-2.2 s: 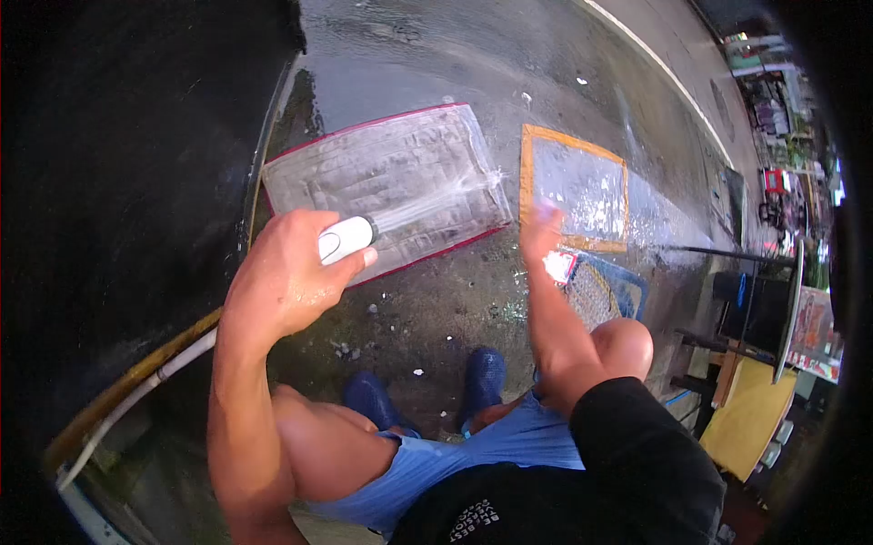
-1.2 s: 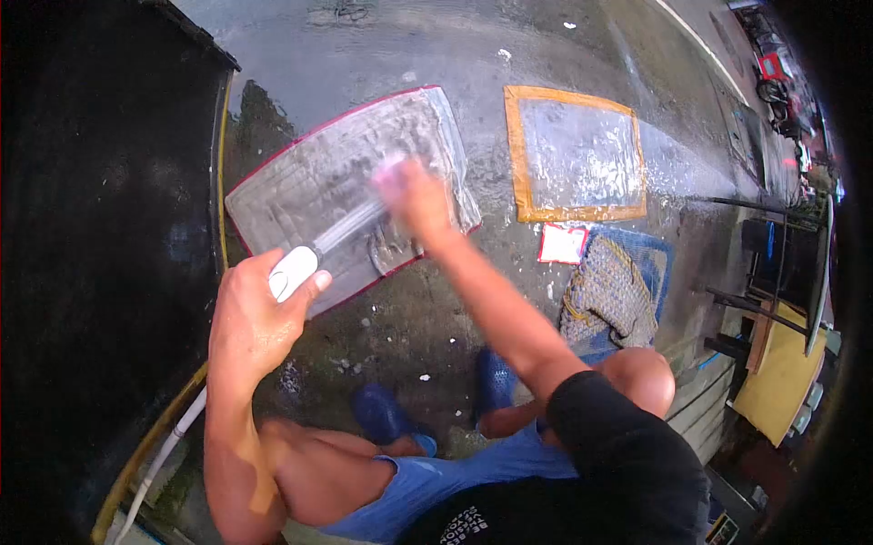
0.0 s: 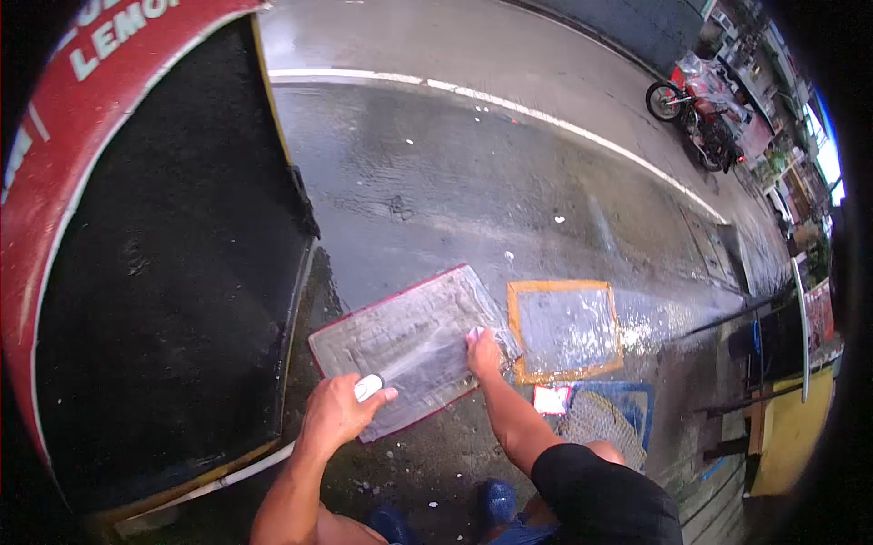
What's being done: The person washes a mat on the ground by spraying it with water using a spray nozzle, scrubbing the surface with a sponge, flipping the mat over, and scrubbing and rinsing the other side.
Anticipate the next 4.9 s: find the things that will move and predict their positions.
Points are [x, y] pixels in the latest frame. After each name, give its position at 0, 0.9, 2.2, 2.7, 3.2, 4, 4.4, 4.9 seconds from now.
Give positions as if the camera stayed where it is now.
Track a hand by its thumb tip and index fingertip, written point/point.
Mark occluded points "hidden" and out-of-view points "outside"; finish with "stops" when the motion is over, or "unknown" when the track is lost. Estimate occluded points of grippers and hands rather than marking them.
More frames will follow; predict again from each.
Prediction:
white spray nozzle with hose: [367, 387] [311, 427] [305, 416] [350, 419] [357, 412] [366, 411] [363, 418] [348, 416]
white and purple scrub brush: [476, 335] [350, 340] [371, 348] [415, 396] [392, 403] [497, 363] [484, 360] [379, 401]
left hand: [393, 394]/[360, 396] [336, 428]/[310, 439] [323, 416]/[303, 425] [369, 425]/[344, 427] [377, 417]/[353, 422] [389, 418]/[365, 424] [382, 422]/[361, 429] [370, 419]/[345, 428]
right hand: [467, 333]/[480, 336] [341, 354]/[354, 351] [366, 366]/[372, 363] [409, 397]/[418, 398] [388, 403]/[395, 396] [488, 363]/[493, 364] [482, 356]/[488, 363] [365, 419]/[366, 402]

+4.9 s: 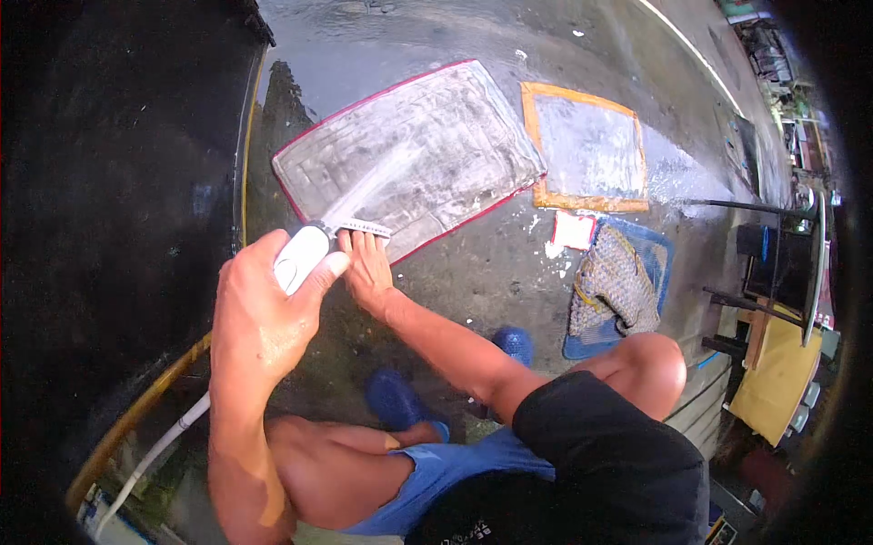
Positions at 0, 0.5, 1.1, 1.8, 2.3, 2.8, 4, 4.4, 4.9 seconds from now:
white spray nozzle with hose: [301, 258] [298, 258] [278, 263] [274, 276] [271, 275] [287, 263] [291, 262] [316, 245] [319, 262]
white and purple scrub brush: [364, 229] [360, 271] [435, 133] [397, 116] [473, 133] [474, 159] [392, 205] [432, 182] [448, 187]
gray and pink mat with red trim: [409, 158] [399, 185] [395, 225] stops
left hand: [339, 257]/[299, 281] [334, 264]/[293, 281] [316, 261]/[279, 283] [311, 271]/[273, 294] [307, 272]/[272, 291] [324, 264]/[288, 281] [326, 265]/[285, 285] [344, 259]/[308, 247] [352, 265]/[316, 255]
right hand: [348, 256]/[347, 233] [337, 292]/[333, 279] [414, 134]/[425, 138] [383, 120]/[395, 120] [458, 129]/[469, 137] [469, 156]/[482, 163] [378, 202]/[398, 196] [417, 192]/[430, 175] [299, 313]/[297, 274]

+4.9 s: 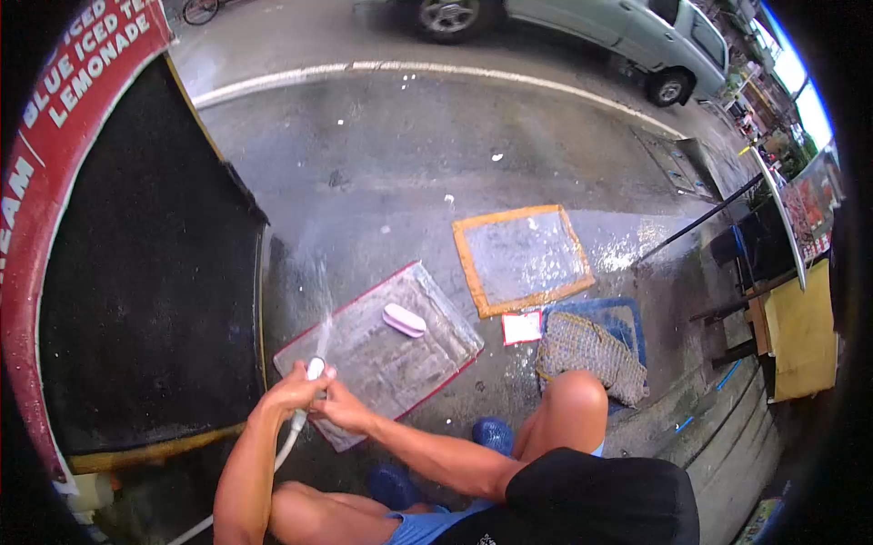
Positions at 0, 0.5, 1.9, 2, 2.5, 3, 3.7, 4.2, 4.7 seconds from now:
white spray nozzle with hose: [314, 372] [314, 400] [324, 398] [324, 399] [324, 413] [323, 414] [320, 416] [319, 405] [308, 387]
left hand: [332, 370]/[313, 370] [347, 333]/[338, 341] [303, 336]/[286, 339] [268, 337]/[267, 351] [236, 440]/[245, 421] [274, 488]/[280, 457] [266, 496]/[260, 464] [234, 404]/[225, 386] [316, 389]/[310, 390]
right hand: [302, 401]/[301, 380] [297, 411]/[318, 384] [309, 411]/[331, 383] [310, 412]/[331, 386] [312, 424]/[336, 398] [313, 427]/[335, 402] [309, 430]/[336, 401] [308, 419]/[335, 390] [300, 415]/[325, 373]

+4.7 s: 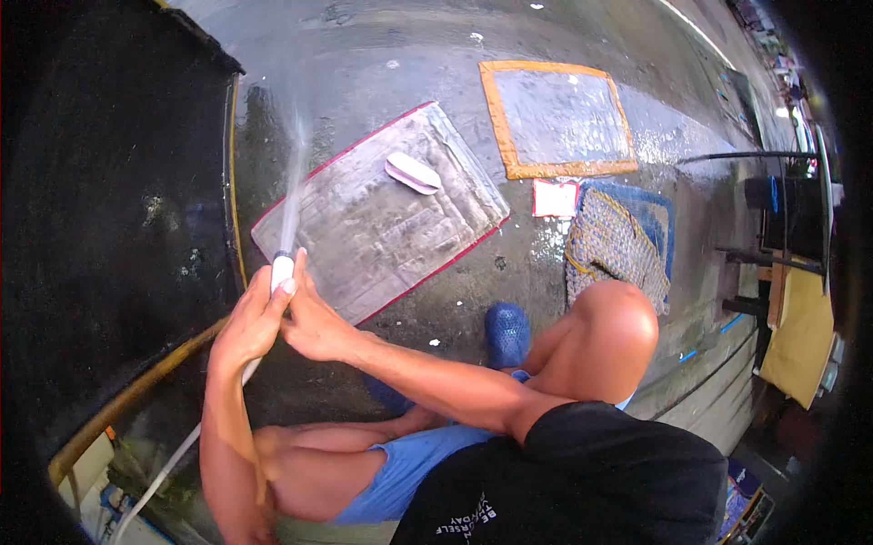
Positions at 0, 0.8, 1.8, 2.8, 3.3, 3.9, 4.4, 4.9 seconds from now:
white spray nozzle with hose: [281, 277] [288, 257] [273, 227] [274, 230] [258, 236] [263, 229] [263, 224] [273, 220]
white and purple scrub brush: [413, 173] [341, 214] [341, 168] [387, 114] [378, 108] [285, 213] [302, 215] [316, 217]
left hand: [288, 282]/[283, 280] [313, 263]/[299, 258] [295, 226]/[270, 238] [292, 230]/[272, 228] [276, 237]/[256, 238] [279, 229]/[261, 234] [284, 223]/[264, 231] [289, 219]/[267, 226]
right hand: [274, 316]/[304, 252] [335, 228]/[332, 208] [350, 179]/[355, 174] [386, 133]/[397, 132] [391, 113]/[405, 111] [365, 170]/[381, 137] [369, 219]/[384, 183] [308, 244]/[310, 218]

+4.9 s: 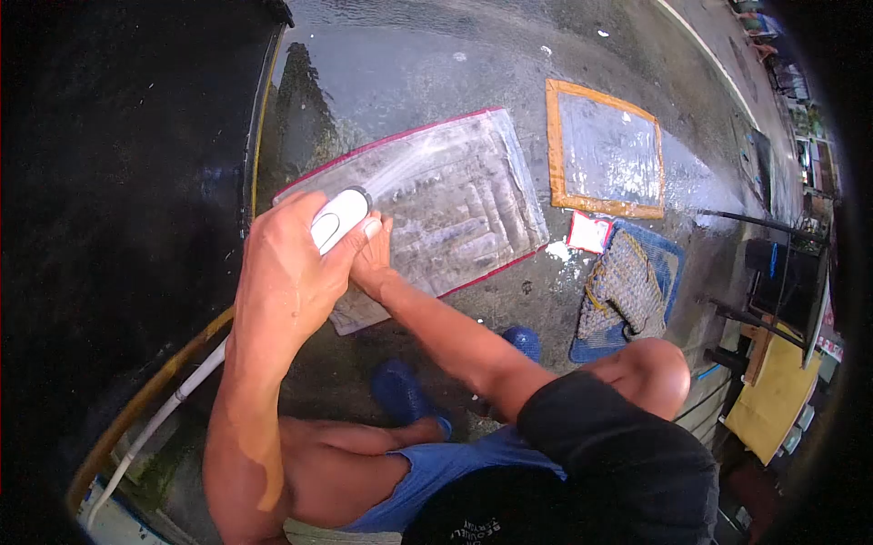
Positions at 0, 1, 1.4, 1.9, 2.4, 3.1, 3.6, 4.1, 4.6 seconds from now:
white spray nozzle with hose: [338, 219] [351, 225] [339, 237] [372, 236] [382, 242] [400, 237] [354, 233] [294, 219] [282, 213]
white and purple scrub brush: [377, 218] [457, 162] [502, 136] [497, 201] [554, 216] [541, 178] [507, 136] [416, 128] hidden
left hand: [362, 224]/[328, 225] [379, 233]/[341, 234] [370, 244]/[331, 247] [401, 248]/[359, 249] [408, 256]/[367, 253] [428, 247]/[383, 246] [382, 242]/[345, 240] [323, 220]/[296, 225] [313, 216]/[284, 222]
right hand: [336, 235]/[343, 206] [452, 169]/[463, 156] [498, 135]/[512, 122] [486, 201]/[503, 188] [545, 210]/[569, 207] [533, 170]/[555, 172] [497, 134]/[522, 128] [415, 124]/[431, 125] [305, 278]/[303, 271]

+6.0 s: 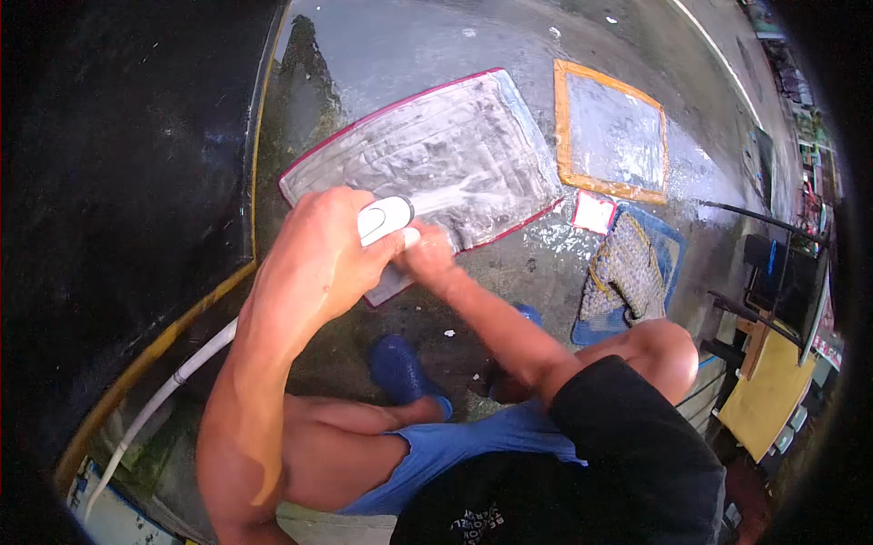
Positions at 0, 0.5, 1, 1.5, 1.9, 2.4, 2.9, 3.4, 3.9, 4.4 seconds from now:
white spray nozzle with hose: [383, 219] [382, 218] [345, 157] [295, 150] [305, 154] [279, 176] [92, 276] [321, 217] [334, 198] [385, 208]
white and purple scrub brush: hidden [391, 183] [443, 195] [603, 265] [603, 265] [603, 265] [603, 265] [603, 265] [589, 241] [420, 229]
gray and pink mat with red trim: [430, 174] [430, 174] [430, 174] [430, 174] [436, 177] [452, 175] outside [431, 169] stops
left hand: [408, 239]/[372, 232] [404, 235]/[366, 230] [377, 164]/[334, 163] [330, 156]/[290, 150] [338, 159]/[297, 158] [313, 189]/[267, 185] [146, 244]/[117, 240] [360, 240]/[309, 228] [380, 230]/[326, 224] [410, 233]/[359, 219]
right hand: [387, 238]/[401, 224] [390, 190]/[398, 186] [433, 195]/[449, 188] [557, 187]/[574, 182] [514, 134]/[545, 125] [546, 66]/[561, 64] outside [373, 235]/[386, 200] [585, 229]/[612, 239] [407, 213]/[415, 198]

